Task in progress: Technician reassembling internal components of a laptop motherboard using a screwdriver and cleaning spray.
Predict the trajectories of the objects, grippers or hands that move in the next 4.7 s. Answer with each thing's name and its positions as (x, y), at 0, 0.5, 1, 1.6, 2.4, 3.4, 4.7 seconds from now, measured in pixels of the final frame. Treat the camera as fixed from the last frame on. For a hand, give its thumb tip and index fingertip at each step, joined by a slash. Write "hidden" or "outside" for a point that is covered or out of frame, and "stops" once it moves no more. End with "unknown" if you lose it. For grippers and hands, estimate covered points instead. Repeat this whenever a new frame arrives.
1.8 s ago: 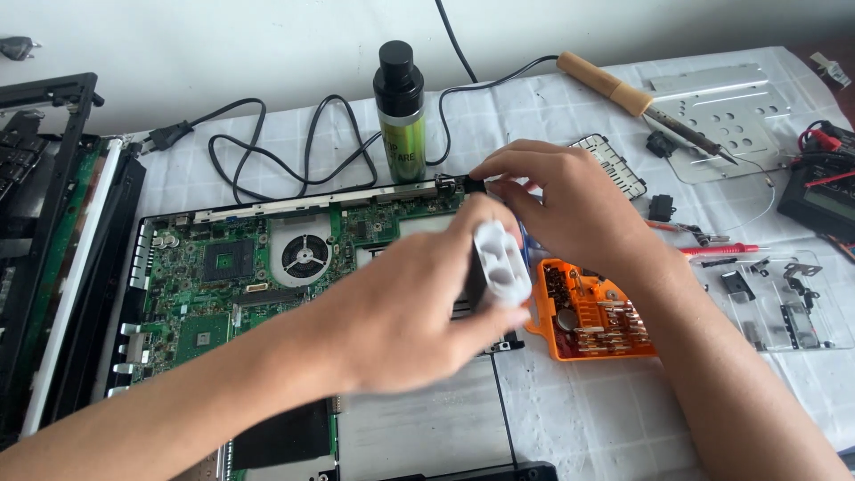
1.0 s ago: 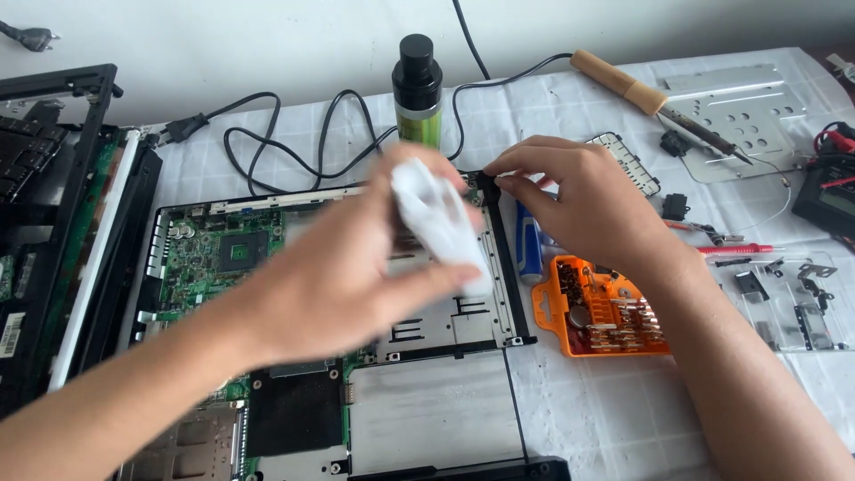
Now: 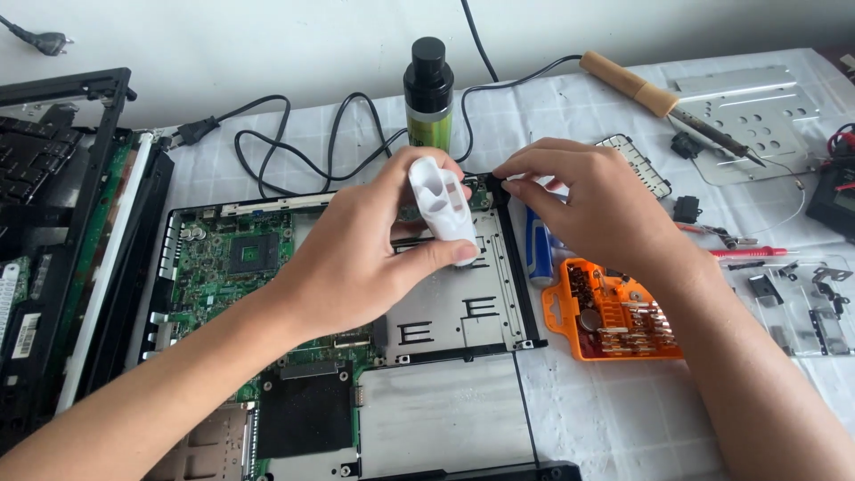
white and gray cleaning brush: (442, 208) (474, 197) (479, 183) (446, 214) (418, 281) (394, 270) (470, 269)
left hand: (470, 263)/(462, 198) (505, 258)/(493, 186) (511, 241)/(500, 182) (466, 281)/(468, 220) (432, 322)/(436, 254) (404, 305)/(404, 244) (472, 324)/(466, 251)
right hand: (514, 183)/(494, 173) (516, 185)/(494, 177) (538, 182)/(498, 175) (526, 178)/(496, 174) (518, 180)/(495, 175) (496, 205)/(491, 182) (498, 203)/(493, 185)

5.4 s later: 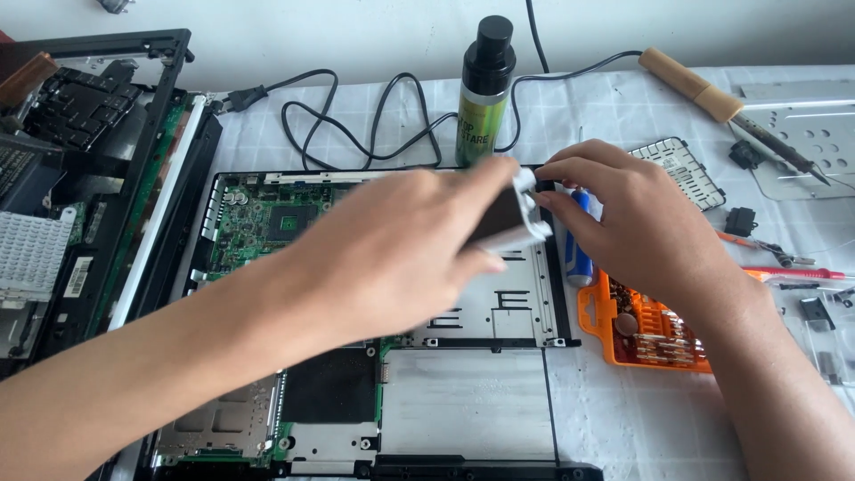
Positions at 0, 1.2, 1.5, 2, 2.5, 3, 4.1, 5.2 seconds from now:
white and gray cleaning brush: (505, 218) (444, 165) (483, 166) (479, 164) (487, 149) (482, 157) (405, 208) (482, 164)
left hand: (491, 280)/(499, 207) (470, 211)/(443, 145) (526, 200)/(494, 134) (526, 188)/(503, 116) (517, 187)/(494, 127) (509, 192)/(503, 135) (415, 239)/(407, 179) (492, 209)/(499, 137)
right hand: (548, 197)/(538, 178) (550, 194)/(540, 174) (552, 195)/(540, 176) (552, 196)/(541, 177) (572, 188)/(542, 174) (560, 190)/(540, 175) (509, 189)/(510, 186) (542, 166)/(536, 162)

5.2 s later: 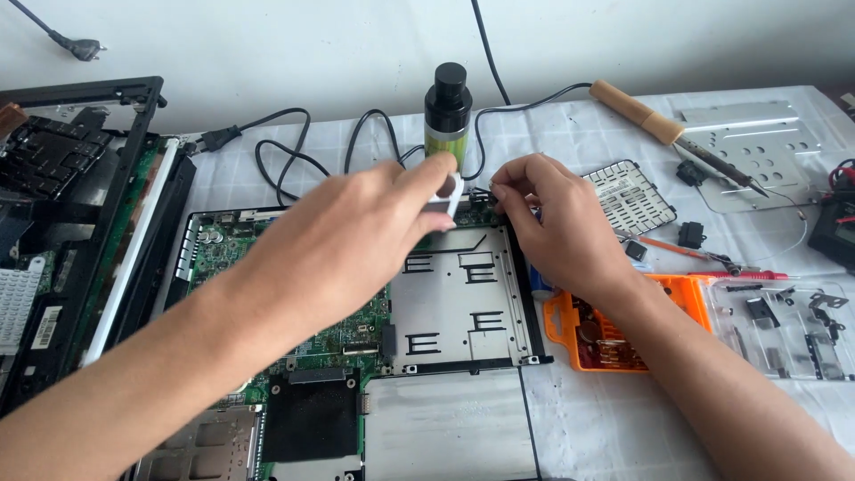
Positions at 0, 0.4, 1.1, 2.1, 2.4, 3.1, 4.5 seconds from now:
white and gray cleaning brush: (442, 194) (426, 198) (397, 202) (398, 178) (394, 168) (385, 189) (364, 274)
left hand: (455, 235)/(457, 169) (440, 224)/(444, 163) (408, 213)/(414, 154) (412, 219)/(394, 173) (412, 197)/(386, 148) (391, 216)/(377, 170) (371, 301)/(363, 263)
right hand: (502, 192)/(496, 188) (498, 195)/(493, 191) (494, 197)/(488, 191) (491, 199)/(484, 196) (487, 203)/(483, 200) (481, 211)/(476, 205) (479, 219)/(473, 208)

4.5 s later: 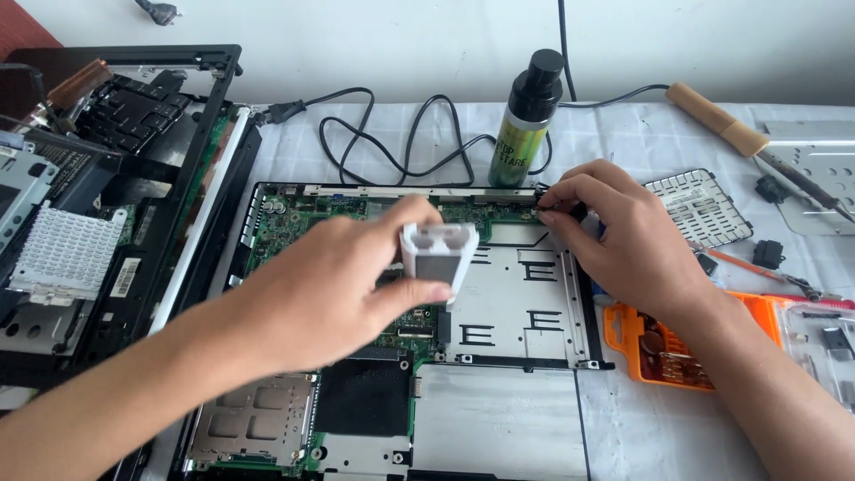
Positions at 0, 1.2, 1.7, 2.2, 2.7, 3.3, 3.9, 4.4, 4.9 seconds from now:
white and gray cleaning brush: (437, 261) (396, 274) (392, 250) (388, 286) (391, 199) (373, 176) (379, 177) (388, 227) (396, 246)
left hand: (442, 288)/(437, 249) (410, 315)/(404, 273) (407, 296)/(393, 255) (401, 308)/(390, 269) (394, 231)/(386, 187) (394, 195)/(367, 159) (386, 218)/(372, 167) (400, 249)/(373, 215) (369, 269)/(375, 234)
right hand: (549, 217)/(543, 205) (548, 217)/(542, 203) (552, 226)/(534, 201) (480, 322)/(468, 266) (477, 388)/(476, 212) (476, 379)/(472, 220) stops

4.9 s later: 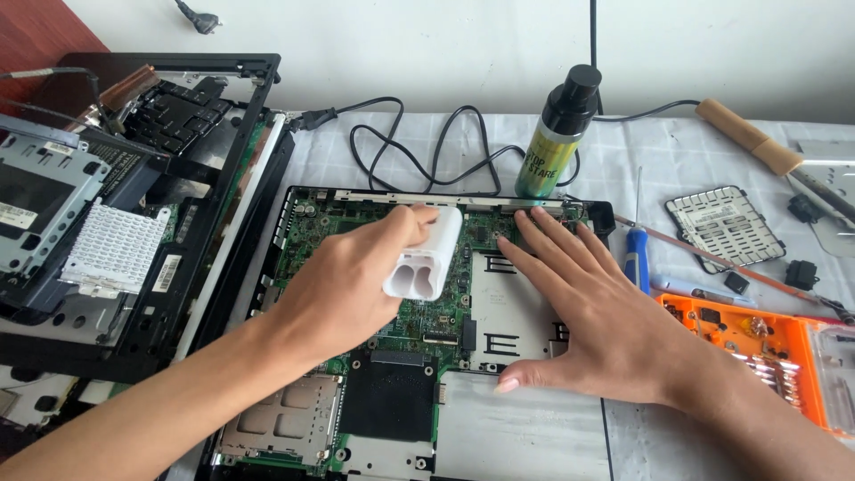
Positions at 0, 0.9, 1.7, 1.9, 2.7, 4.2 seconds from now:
white and gray cleaning brush: (423, 254) (409, 238) (412, 227) (384, 190) (354, 205) (363, 215)
left hand: (396, 276)/(405, 241) (397, 254)/(402, 231) (423, 255)/(407, 212) (400, 237)/(379, 186) (374, 225)/(345, 193) (384, 235)/(359, 202)
right hand: (500, 385)/(498, 234) (499, 386)/(499, 237) (500, 385)/(498, 240) (501, 384)/(497, 241) (440, 260)/(437, 253) (538, 241)/(541, 220)

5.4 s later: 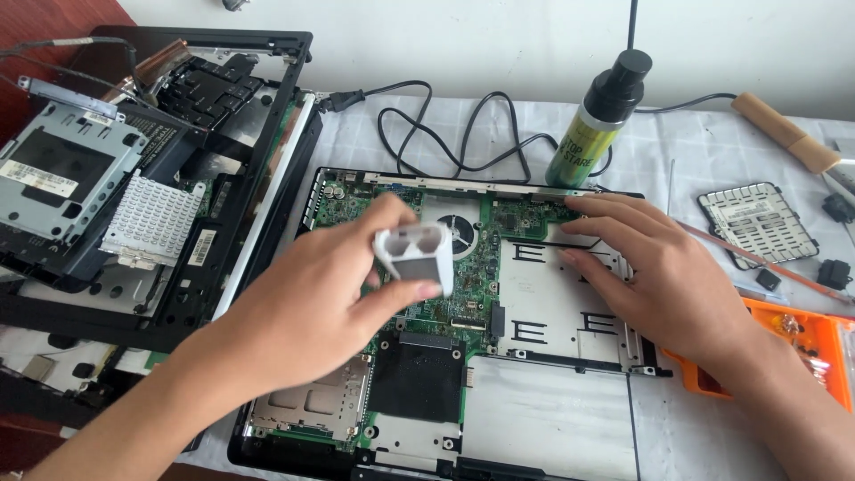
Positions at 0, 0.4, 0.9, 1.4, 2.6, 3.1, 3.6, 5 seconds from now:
white and gray cleaning brush: (418, 261) (427, 273) (418, 271) (402, 306) (414, 354) (475, 392) (512, 447) (694, 403)
left hand: (425, 286)/(411, 249) (436, 309)/(418, 269) (436, 311)/(409, 278) (415, 335)/(398, 298) (443, 386)/(412, 342) (473, 410)/(431, 371) (511, 443)/(483, 400) (696, 474)/(666, 399)
right hand: (570, 257)/(560, 232) (569, 259)/(558, 234) (571, 261)/(559, 233) (572, 264)/(562, 234) (573, 266)/(564, 240) (575, 266)/(565, 241) (576, 262)/(572, 240) (581, 266)/(580, 248)

